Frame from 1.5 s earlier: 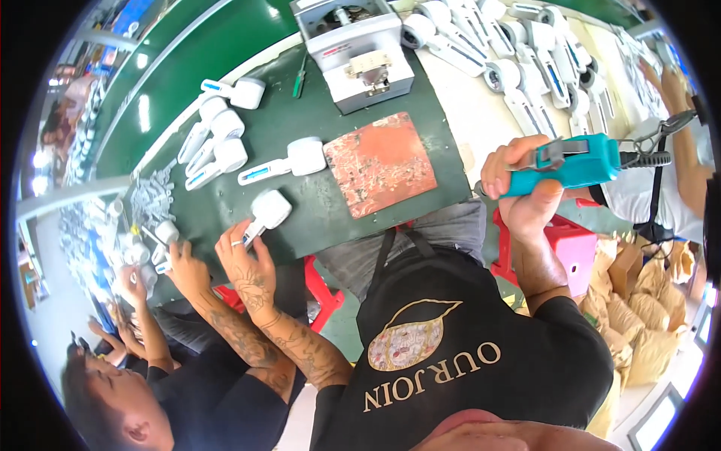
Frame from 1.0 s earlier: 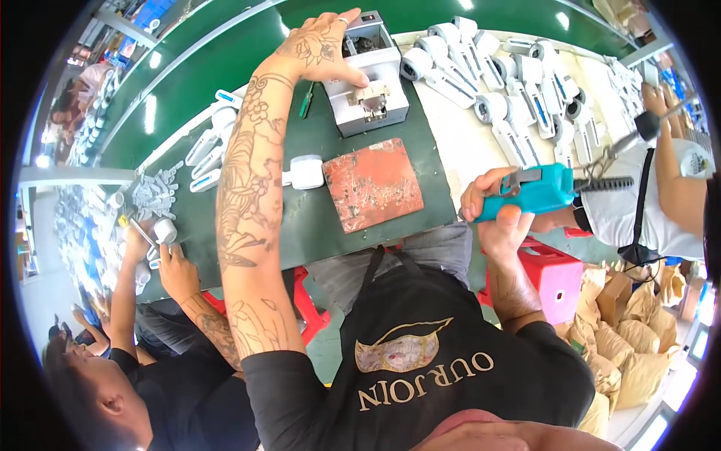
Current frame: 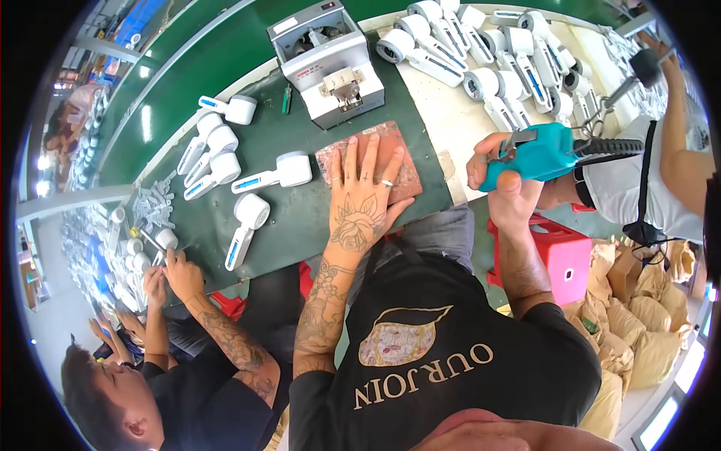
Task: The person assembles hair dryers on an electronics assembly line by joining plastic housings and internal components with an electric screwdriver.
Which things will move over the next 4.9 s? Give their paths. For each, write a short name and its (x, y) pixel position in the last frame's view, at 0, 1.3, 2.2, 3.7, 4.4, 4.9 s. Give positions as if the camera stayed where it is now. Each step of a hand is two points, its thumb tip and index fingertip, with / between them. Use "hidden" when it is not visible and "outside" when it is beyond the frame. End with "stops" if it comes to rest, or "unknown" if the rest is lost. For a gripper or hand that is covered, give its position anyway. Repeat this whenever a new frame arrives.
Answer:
teal electric screwdriver: (534, 156) (530, 166) (386, 27) (412, 63) (355, 33) (440, 64)
white hair dryer housing: hidden (425, 59) (399, 146) (391, 147) stops
left hand: (408, 200)/(401, 149) (427, 104)/(431, 72) (392, 159)/(385, 141) (395, 163)/(376, 137) (386, 159)/(375, 137) (385, 160)/(374, 146)
right hand: (519, 183)/(484, 142) (516, 189)/(496, 151) (339, 48)/(340, 52) (367, 90)/(375, 95) (316, 45)/(317, 52) (389, 82)/(379, 81)

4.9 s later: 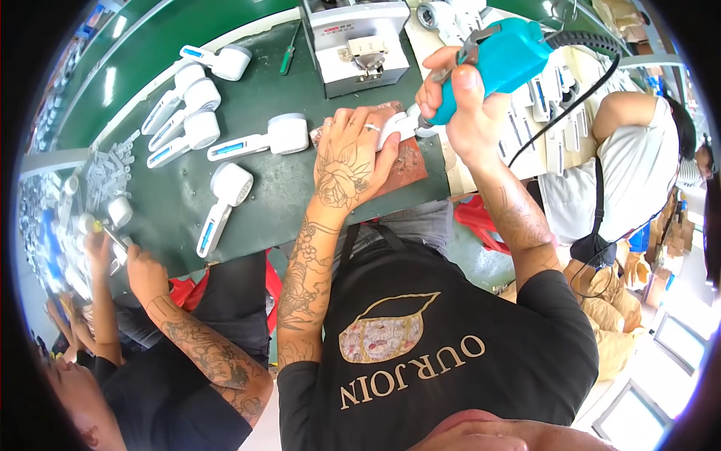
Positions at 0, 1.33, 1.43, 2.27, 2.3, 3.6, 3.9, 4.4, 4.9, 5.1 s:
teal electric screwdriver: (501, 62) (559, 175) (558, 175) (563, 205) (560, 200) (456, 26) (472, 43) (461, 43) (416, 2) (427, 8)
white hair dryer housing: (401, 125) (189, 167) (184, 183) (178, 182) stops
white hair dryer housing: hidden (481, 105) (481, 105) (482, 105) (486, 107) (400, 124) (402, 125) (399, 121) (395, 125) (393, 127)
left hand: (395, 141)/(382, 125) (186, 195)/(178, 179) (177, 204)/(170, 185) (478, 131)/(454, 119) (474, 132)/(454, 119) (405, 139)/(390, 108) (404, 140)/(393, 108) (404, 138)/(389, 109) (394, 135)/(391, 108) (393, 138)/(389, 113)
right hand: (455, 63)/(424, 59) (575, 197)/(521, 152) (557, 203)/(507, 159) (543, 232)/(511, 182) (540, 227)/(508, 179) (401, 28)/(388, 37) (425, 48)/(411, 52) (413, 51)/(412, 65) (369, 7)/(366, 17) (383, 16)/(373, 27)

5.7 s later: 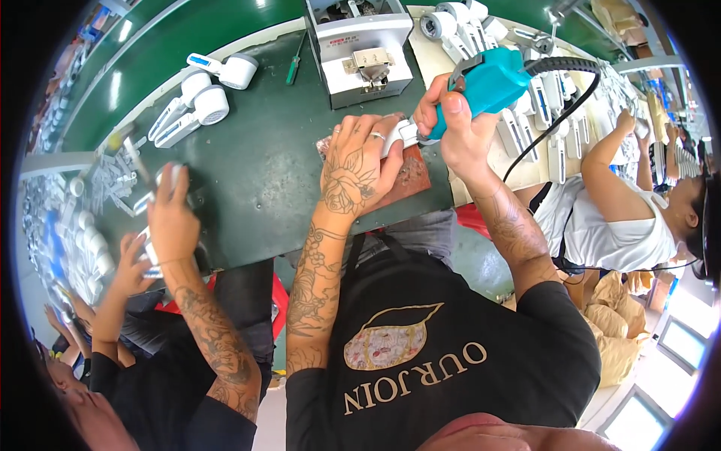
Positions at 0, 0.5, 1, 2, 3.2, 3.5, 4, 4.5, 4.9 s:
teal electric screwdriver: (484, 85) (530, 119) (566, 203) (546, 177) (508, 105) (520, 59) (421, 11) (481, 60) (484, 72)
white hair dryer housing: (402, 134) (421, 151) (295, 129) (190, 152) stops
white hair dryer housing: (502, 109) (502, 109) (502, 109) (416, 144) (404, 154) (410, 147) (400, 138) (407, 137) (411, 140)
left hand: (397, 145)/(397, 118) (393, 164)/(399, 143) (322, 120)/(309, 105) (399, 161)/(394, 139) (408, 164)/(397, 150) (403, 154)/(392, 137) (407, 156)/(393, 127) (408, 154)/(395, 124) (416, 155)/(398, 128)
right hand: (449, 90)/(429, 89) (525, 123)/(479, 105) (553, 227)/(517, 182) (532, 207)/(484, 164) (468, 118)/(428, 88) (476, 64)/(427, 40) (372, 21)/(367, 26) (435, 64)/(418, 62) (450, 76)/(436, 80)

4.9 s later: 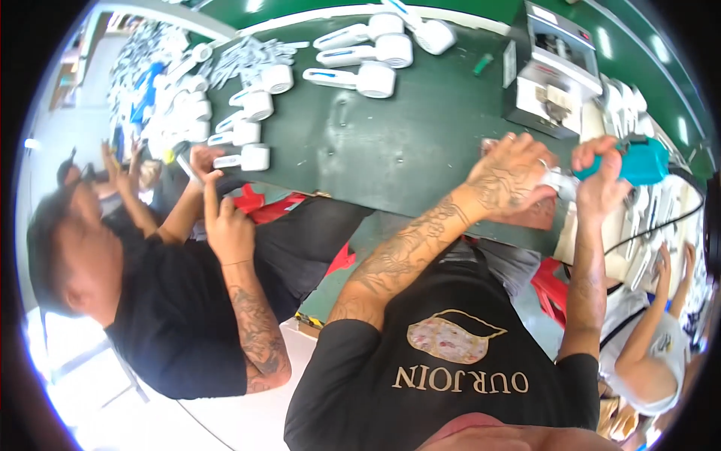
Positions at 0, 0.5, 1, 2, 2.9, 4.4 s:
teal electric screwdriver: (631, 161) (614, 76) (648, 162) (652, 245) (627, 316) (646, 116)
white hair dryer housing: (554, 182) (549, 175) (551, 176) (556, 199) (338, 111) (338, 111)
white hair dryer housing: hidden hidden hidden hidden (594, 176) (549, 183)
left hand: (548, 195)/(543, 164) (541, 180)/(548, 159) (541, 180)/(544, 159) (519, 189)/(536, 173) (585, 197)/(588, 190) (544, 187)/(544, 168)
right hand: (609, 150)/(593, 145) (582, 61)/(572, 61) (619, 136)/(599, 125) (617, 219)/(604, 193) (608, 322)/(605, 269) (623, 95)/(598, 86)

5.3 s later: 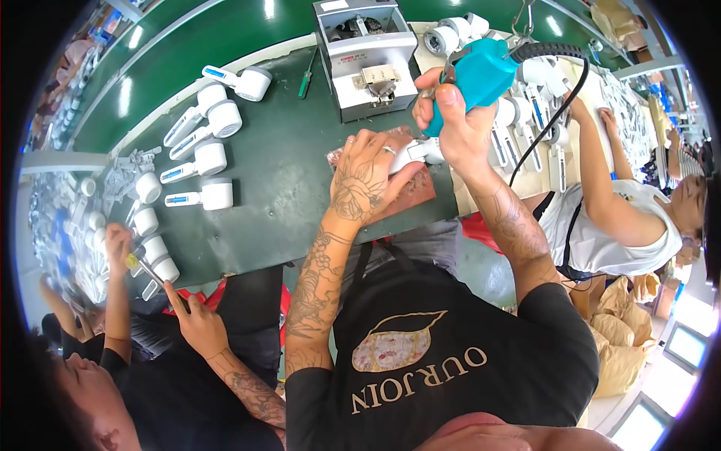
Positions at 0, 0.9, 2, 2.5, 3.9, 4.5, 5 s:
teal electric screwdriver: (478, 76) (470, 82) (503, 102) (487, 110) (567, 237) (539, 102) (413, 19)
white hair dryer housing: (412, 153) (413, 153) (412, 151) (411, 151) (253, 156) stops
white hair dryer housing: hidden hidden hidden hidden (483, 113) (434, 158) (406, 151)
left hand: (419, 167)/(404, 143) (418, 165)/(403, 139) (410, 164)/(404, 144) (409, 162)/(405, 143) (487, 135)/(458, 118) (406, 167)/(403, 151) (415, 165)/(403, 138)
right hand: (438, 84)/(422, 83) (428, 90)/(424, 101) (465, 110)/(440, 102) (446, 124)/(435, 122) (550, 268)/(516, 216) (520, 115)/(465, 87) (370, 25)/(367, 38)

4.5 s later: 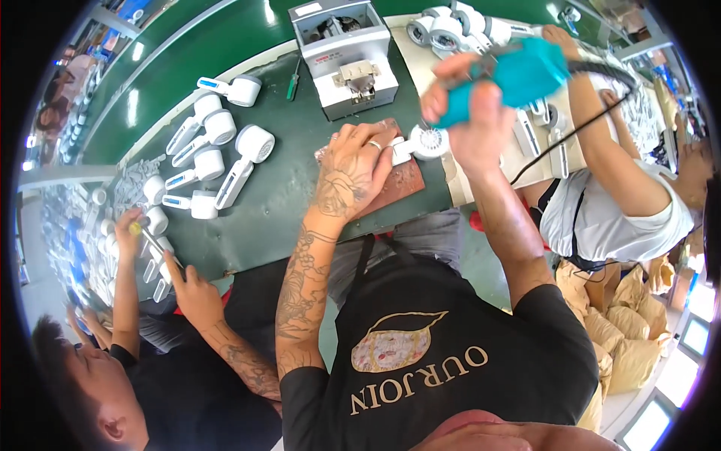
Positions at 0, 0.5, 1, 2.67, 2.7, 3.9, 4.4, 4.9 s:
teal electric screwdriver: (513, 77) (382, 11) (456, 50) (472, 74) (473, 75) (550, 186) (548, 212) (539, 192)
white hair dryer housing: (410, 147) (385, 142) (392, 138) (389, 139) (390, 140) (269, 176) (265, 181) (265, 181)
left hand: (394, 159)/(391, 143) (403, 156)/(391, 130) (404, 155)/(388, 131) (395, 152)/(383, 136) (394, 152)/(383, 135) (266, 197)/(256, 180) (469, 134)/(455, 105) (451, 124)/(429, 104)
right hand: (488, 91)/(437, 71) (339, 23)/(342, 35) (406, 56)/(396, 60) (430, 80)/(414, 82) (428, 82)/(414, 84) (542, 212)/(493, 169) (525, 239)/(492, 192) (521, 221)/(487, 176)

